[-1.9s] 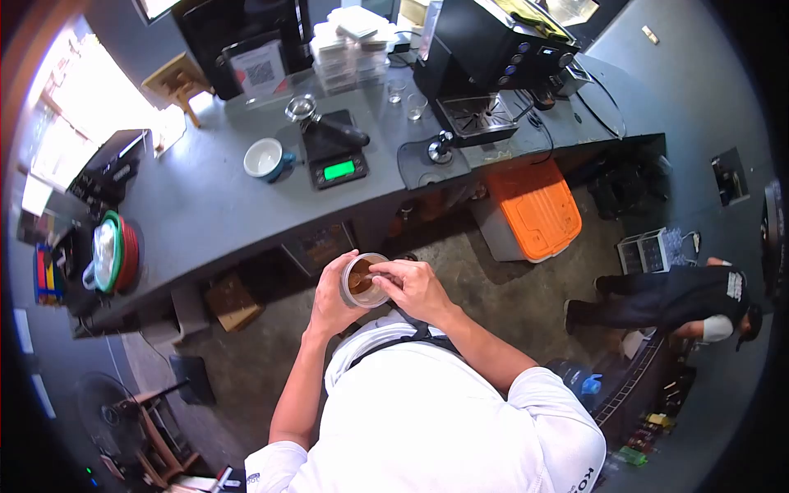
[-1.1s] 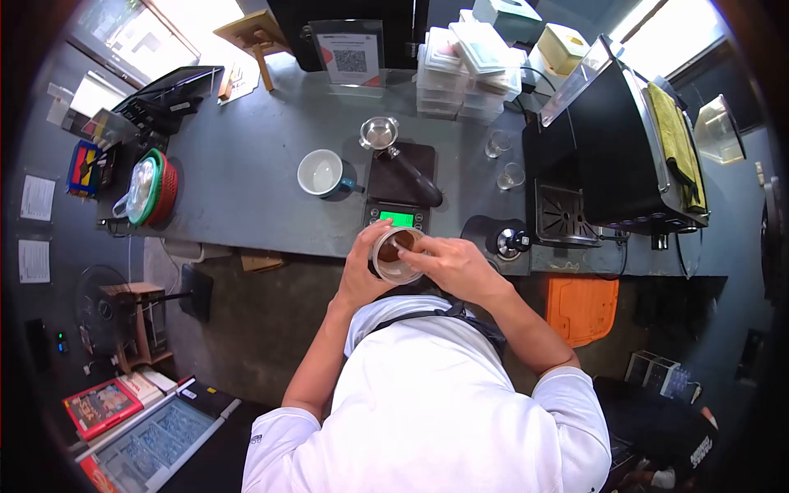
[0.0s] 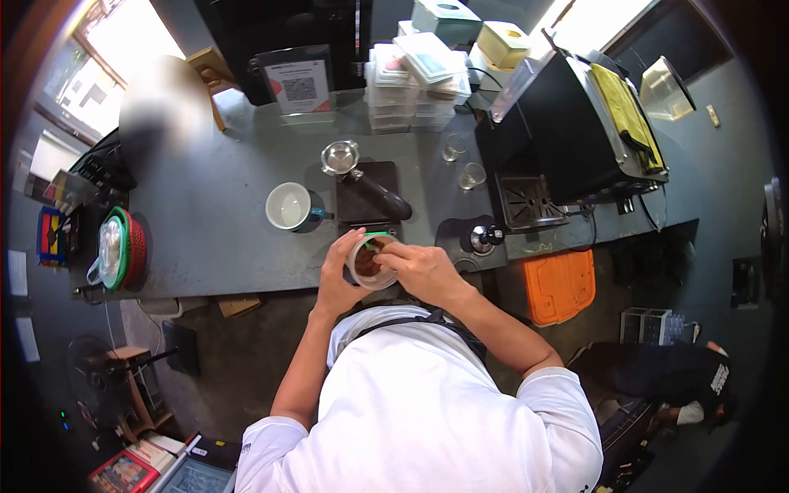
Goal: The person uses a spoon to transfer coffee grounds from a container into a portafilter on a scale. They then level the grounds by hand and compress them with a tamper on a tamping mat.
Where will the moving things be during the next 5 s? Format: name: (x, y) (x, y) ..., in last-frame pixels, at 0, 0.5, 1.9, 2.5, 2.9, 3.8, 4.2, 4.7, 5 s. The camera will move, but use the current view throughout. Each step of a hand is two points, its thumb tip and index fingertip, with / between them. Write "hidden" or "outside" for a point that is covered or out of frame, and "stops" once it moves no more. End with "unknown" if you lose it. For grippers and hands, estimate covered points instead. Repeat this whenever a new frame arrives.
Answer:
clear plastic coffee container: (372, 263) (380, 257) (375, 253) (346, 218) (337, 198) (329, 193) (342, 202) (349, 221) (348, 226)
metal spoon: (376, 253) (385, 258) (392, 247) (366, 215) (357, 186) (354, 173) (338, 199) (348, 217) (342, 224)
left hand: (382, 276)/(362, 234) (389, 270)/(364, 233) (387, 271)/(356, 231) (363, 236)/(320, 204) (359, 217)/(314, 186) (350, 208)/(305, 185) (362, 221)/(318, 186) (366, 237)/(326, 201) (363, 241)/(323, 205)
right hand: (391, 271)/(379, 261) (392, 270)/(390, 262) (404, 240)/(397, 239) (382, 205)/(374, 207) (373, 173)/(364, 176) (369, 159)/(361, 161) (355, 208)/(343, 199) (370, 233)/(354, 223) (366, 237)/(352, 227)

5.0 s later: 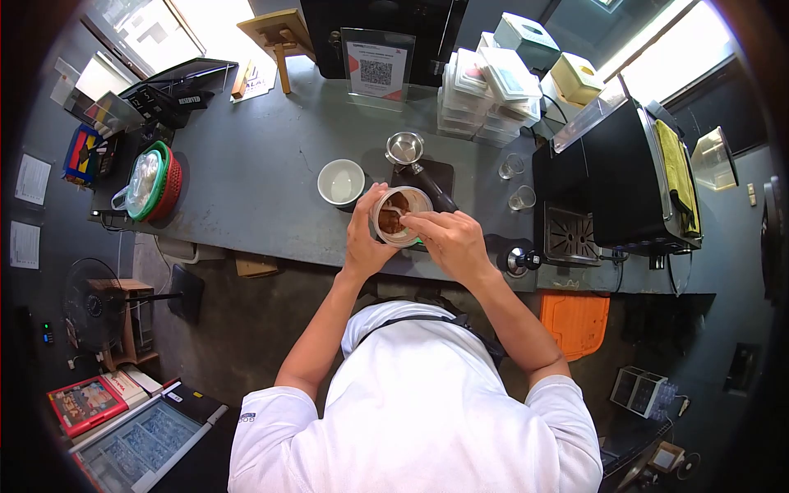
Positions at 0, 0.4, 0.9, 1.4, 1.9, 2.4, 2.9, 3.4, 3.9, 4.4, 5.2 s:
clear plastic coffee container: (402, 216) (401, 216) (407, 215) (402, 202) (399, 204) (398, 207) (401, 212) (396, 193) (390, 178) (396, 186) (377, 158)
metal spoon: (398, 212) (406, 199) (411, 220) (422, 200) (403, 207) (402, 208) (407, 216) (418, 189) (423, 162) (402, 185) (399, 156)
left hand: (412, 234)/(383, 190) (412, 234)/(386, 191) (415, 233)/(388, 194) (415, 225)/(381, 181) (411, 222)/(376, 181) (411, 223)/(377, 184) (410, 228)/(380, 189) (410, 216)/(374, 176) (408, 199)/(367, 164) (409, 203)/(372, 165) (386, 179)/(353, 139)
right hand: (418, 231)/(408, 218) (420, 228)/(409, 216) (422, 222)/(419, 217) (441, 192)/(432, 194) (421, 218)/(415, 207) (420, 224)/(412, 212) (421, 211)/(415, 210) (434, 179)/(428, 180) (439, 152)/(432, 153) (412, 192)/(411, 183) (416, 147)/(409, 148)

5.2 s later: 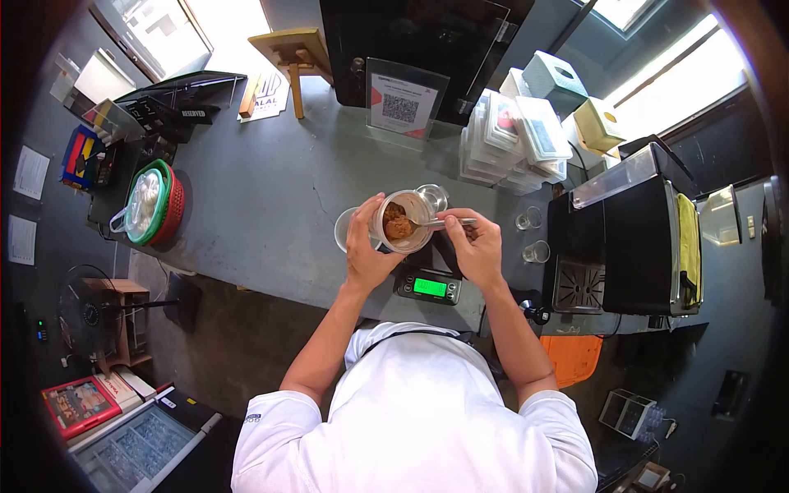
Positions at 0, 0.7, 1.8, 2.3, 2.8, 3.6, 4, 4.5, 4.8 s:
clear plastic coffee container: (404, 221) (401, 207) (397, 204) (380, 200) (385, 199) (409, 206) (400, 218) (405, 216) (413, 215)
metal spoon: (428, 223) (453, 201) (439, 200) (459, 195) (451, 197) (443, 201) (399, 238) (413, 211) (417, 218)
left hand: (411, 241)/(380, 200) (413, 227)/(378, 187) (405, 226)/(375, 187) (393, 222)/(357, 184) (399, 221)/(361, 183) (415, 228)/(386, 184) (410, 239)/(379, 196) (412, 233)/(383, 192) (416, 233)/(393, 191)
right hand: (448, 216)/(439, 214) (471, 193)/(464, 190) (459, 193)/(450, 193) (477, 193)/(471, 188) (465, 209)/(460, 198) (464, 213)/(459, 205) (409, 258)/(406, 245) (426, 224)/(423, 214) (434, 209)/(423, 209)

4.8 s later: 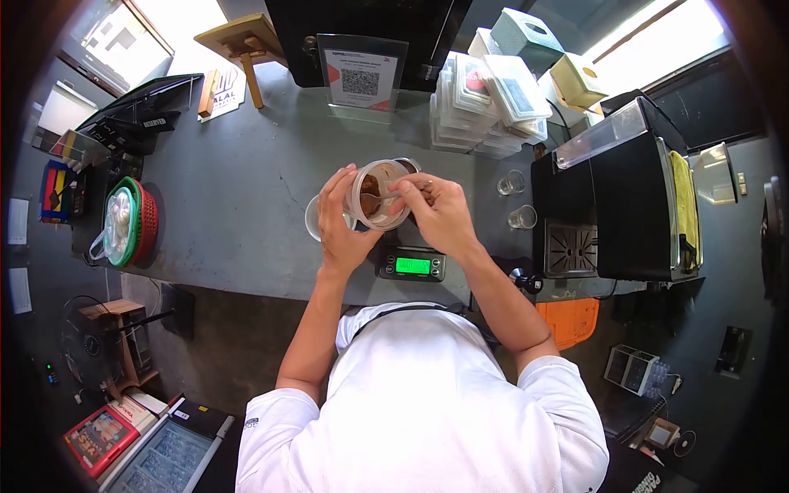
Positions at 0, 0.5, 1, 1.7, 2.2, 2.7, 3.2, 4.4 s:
clear plastic coffee container: (381, 195) (376, 188) (377, 194) (376, 187) (365, 179) (346, 178) (349, 178) (354, 179)
metal spoon: (386, 197) (404, 183) (381, 191) (404, 181) (420, 169) (424, 169) (410, 173) (425, 173)
left hand: (388, 213)/(355, 172) (385, 208)/(350, 168) (387, 206)/(350, 172) (387, 206)/(348, 167) (377, 199)/(340, 161) (362, 197)/(317, 162) (365, 197)/(321, 160) (369, 198)/(327, 161)
right hand: (402, 185)/(391, 187) (420, 170)/(413, 172) (391, 198)/(388, 190) (423, 171)/(417, 169) (442, 160)/(434, 158) (437, 174)/(434, 166) (428, 188)/(422, 178) (442, 186)/(439, 175)

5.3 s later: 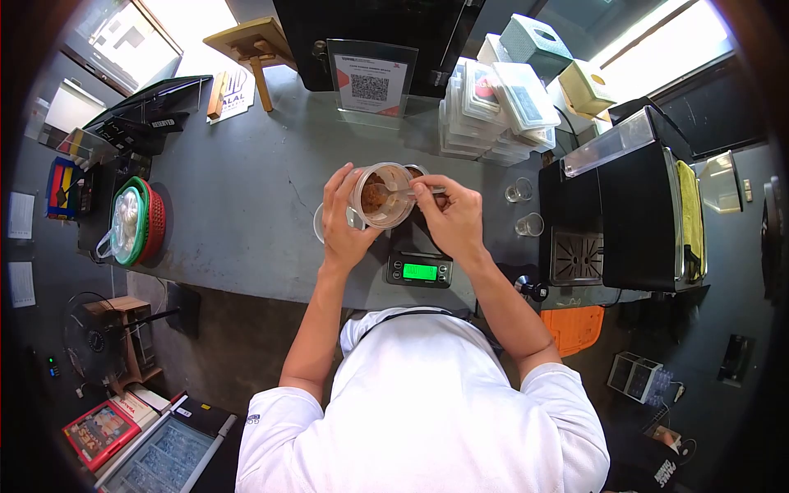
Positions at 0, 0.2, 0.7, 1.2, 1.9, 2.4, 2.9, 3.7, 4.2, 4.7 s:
clear plastic coffee container: (383, 195) (383, 192) (362, 183) (364, 185) (369, 187) (386, 199) (387, 199) (366, 185) stops
metal spoon: (404, 191) (410, 184) (441, 174) (427, 182) (427, 184) (400, 195) (406, 201) (437, 177) (427, 184) (437, 172)
left hand: (390, 214)/(361, 170) (389, 212)/(358, 168) (373, 203)/(336, 164) (372, 206)/(340, 165) (378, 208)/(343, 166) (390, 216)/(366, 172) (389, 217)/(366, 173) (374, 207)/(339, 164) stops
right hand: (417, 187)/(416, 184) (430, 177)/(426, 174) (463, 171)/(459, 169) (442, 197)/(438, 186) (444, 196)/(441, 187) (419, 203)/(411, 193) (419, 196)/(416, 194) (455, 182)/(451, 177) (445, 196)/(440, 188) (459, 188)/(457, 177)

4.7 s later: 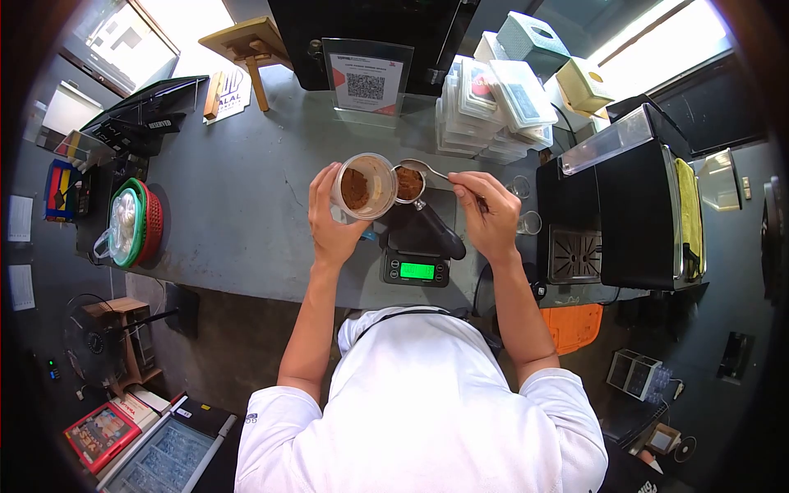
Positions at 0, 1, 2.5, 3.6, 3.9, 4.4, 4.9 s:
clear plastic coffee container: (365, 186) (379, 193) (360, 181) (384, 198) (376, 191) (372, 190) (356, 181)
metal spoon: (433, 171) (398, 189) (439, 170) (393, 199) (401, 188) (404, 184) (439, 172)
left hand: (373, 207)/(340, 165) (386, 210)/(354, 167) (368, 201)/(334, 163) (384, 215)/(363, 174) (380, 210)/(352, 168) (374, 209)/(349, 168) (366, 201)/(330, 163)
right hand: (455, 187)/(453, 176) (415, 185)/(410, 184) (461, 173)/(455, 170) (404, 191)/(399, 191) (419, 183)/(414, 181) (429, 177)/(422, 176) (466, 171)/(457, 168)

